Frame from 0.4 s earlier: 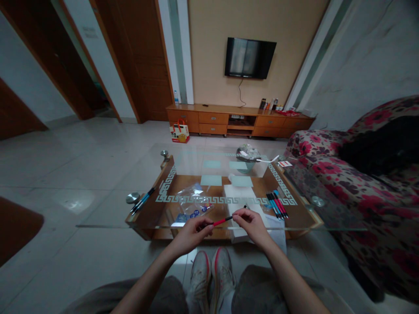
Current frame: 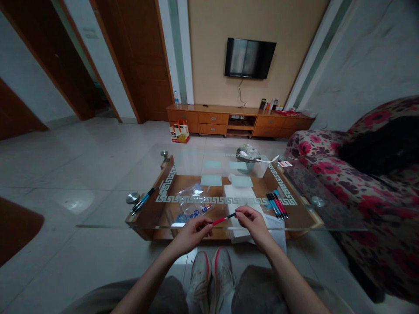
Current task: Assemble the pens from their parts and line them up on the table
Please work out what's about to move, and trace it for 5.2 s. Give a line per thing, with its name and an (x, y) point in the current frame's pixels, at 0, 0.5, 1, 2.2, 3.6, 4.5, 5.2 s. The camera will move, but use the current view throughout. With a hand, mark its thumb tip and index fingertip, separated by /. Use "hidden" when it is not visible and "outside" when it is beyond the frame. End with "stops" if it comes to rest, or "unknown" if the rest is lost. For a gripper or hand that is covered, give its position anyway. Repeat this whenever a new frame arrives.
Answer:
red pen barrel: (215, 222) (214, 222) (212, 217) (213, 218) (214, 222) (211, 230) (210, 230)
black pen end piece: (231, 215) (239, 209) (241, 205) (237, 207) stops
white pen refill: hidden (226, 216) (222, 209) (223, 212) (225, 219) (221, 228) (220, 227)
left hand: (213, 226)/(214, 228) (213, 225)/(213, 227) (210, 221)/(211, 221) (210, 221)/(212, 222) (213, 225)/(213, 226) (216, 234)/(222, 231) (214, 232)/(220, 229)
right hand: (239, 214)/(237, 213) (247, 207)/(245, 208) (247, 206)/(246, 203) (240, 210)/(239, 207) (233, 219)/(232, 218) (224, 228)/(223, 228) (228, 225)/(229, 226)

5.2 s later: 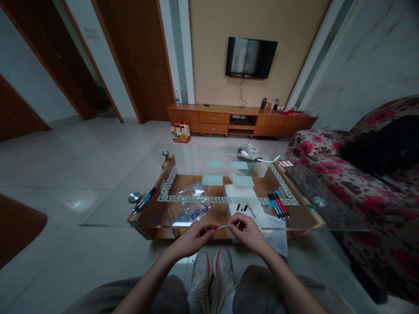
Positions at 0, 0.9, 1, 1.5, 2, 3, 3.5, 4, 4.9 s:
white pen refill: (222, 227) (221, 223) (221, 223) (220, 223) (221, 222) (223, 226) (228, 215) stops
left hand: (216, 231)/(221, 229) (214, 228)/(219, 226) (214, 228)/(219, 226) (214, 228)/(219, 226) (214, 228)/(219, 226) (214, 230)/(220, 224) (211, 224)/(214, 218) (210, 225)/(214, 216) (216, 237)/(223, 233)
right hand: (230, 224)/(230, 226) (239, 216)/(237, 216) (239, 216)/(237, 216) (240, 219)/(237, 218) (240, 219)/(235, 214) (231, 222)/(231, 225) (243, 215)/(242, 216) (244, 219)/(241, 218) (224, 228)/(220, 230)

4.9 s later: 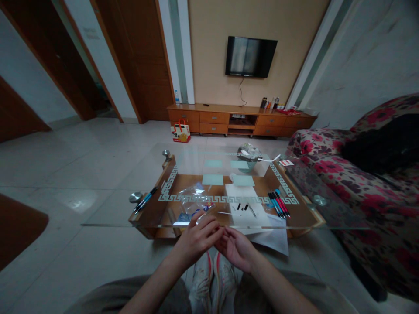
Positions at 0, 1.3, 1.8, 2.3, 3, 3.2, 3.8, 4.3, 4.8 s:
red pen barrel: hidden (219, 202) (211, 199) (211, 204) (212, 211) stops
left hand: (217, 236)/(224, 232) (224, 206)/(219, 192) (212, 203)/(213, 195) (215, 206)/(215, 202) (209, 203)/(210, 197) (206, 203)/(206, 193) (206, 205)/(203, 191) (206, 204)/(204, 192) (215, 218)/(218, 199)
right hand: (225, 227)/(220, 229) (255, 201)/(258, 194) (256, 206)/(253, 199) (256, 206)/(253, 206) (258, 205)/(256, 207) (261, 206)/(258, 206) (258, 208)/(256, 207) (257, 210)/(254, 207) (256, 211)/(252, 208)

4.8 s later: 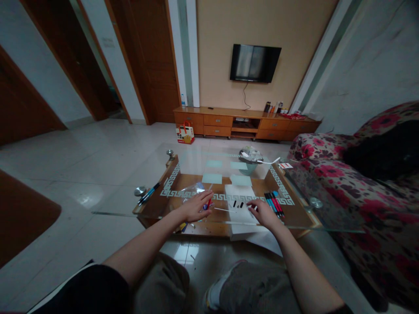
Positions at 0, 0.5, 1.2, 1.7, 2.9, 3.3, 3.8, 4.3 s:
red pen barrel: (208, 205) (208, 207) (208, 206) (220, 197) (232, 214) (232, 214) (222, 200) (217, 196)
left hand: (210, 212)/(214, 195) (209, 217)/(214, 199) (211, 216)/(215, 199) (228, 206)/(220, 187) (237, 222)/(236, 219) (236, 222)/(236, 219) (229, 206)/(226, 205) (224, 202)/(221, 201)
right hand: (250, 208)/(247, 206) (250, 210)/(248, 208) (251, 211)/(249, 209) (255, 201)/(253, 199) (243, 205)/(240, 203) (241, 206)/(237, 205) (241, 210)/(237, 208) (238, 219)/(234, 214)

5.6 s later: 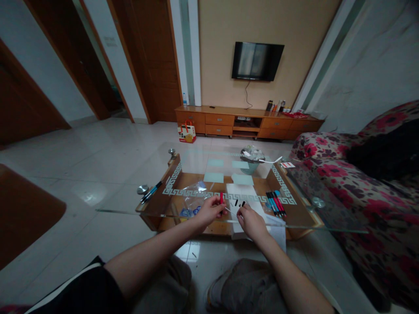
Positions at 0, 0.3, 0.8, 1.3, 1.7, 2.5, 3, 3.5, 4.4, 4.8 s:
red pen barrel: (221, 200) (223, 200) (224, 200) (222, 199) (221, 199) (224, 199) (227, 200) (228, 206) (229, 208) (233, 213)
white pen refill: (229, 210) (229, 212) (230, 206) (230, 206) (230, 207) (233, 202) (238, 200) (246, 197) (244, 201) (241, 204)
left hand: (229, 205)/(225, 205) (229, 207)/(226, 205) (228, 207)/(227, 206) (226, 205)/(226, 203) (225, 204)/(224, 203) (228, 204)/(228, 203) (231, 205)/(231, 202) (231, 212)/(231, 209) (232, 214)/(233, 213) (235, 219)/(233, 225)
right hand: (240, 215)/(240, 217) (240, 214)/(240, 216) (239, 210)/(238, 211) (238, 211)/(237, 212) (238, 212)/(236, 212) (241, 203)/(240, 204) (247, 199)/(245, 201) (260, 196)/(258, 197) (254, 197)/(252, 198) (245, 199)/(244, 204)

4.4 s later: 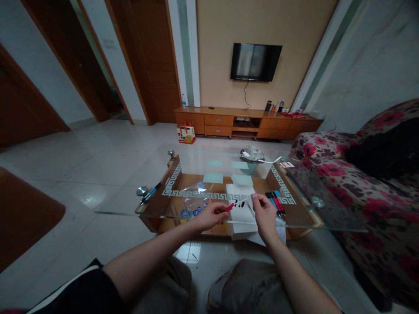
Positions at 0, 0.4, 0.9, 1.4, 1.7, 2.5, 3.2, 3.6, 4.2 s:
red pen barrel: (228, 208) (232, 213) (232, 213) (232, 215) (232, 215) (232, 216) (228, 228) (227, 224) (225, 221)
white pen refill: (244, 201) (240, 205) (239, 206) (237, 207) (236, 208) (235, 207) (229, 208) (227, 207) (225, 203)
left hand: (232, 215)/(233, 213) (234, 219)/(233, 225) (235, 217)/(233, 223) (234, 221)/(233, 223) (235, 220)/(233, 222) (234, 221)/(232, 222) (233, 227)/(234, 213) (233, 221)/(231, 209) (231, 218)/(227, 210)
right hand: (254, 197)/(252, 198) (245, 199)/(244, 204) (244, 199)/(243, 207) (239, 202)/(241, 210) (239, 202)/(242, 212) (238, 204)/(239, 211) (229, 214)/(229, 219) (234, 207)/(232, 212) (245, 208)/(243, 198)

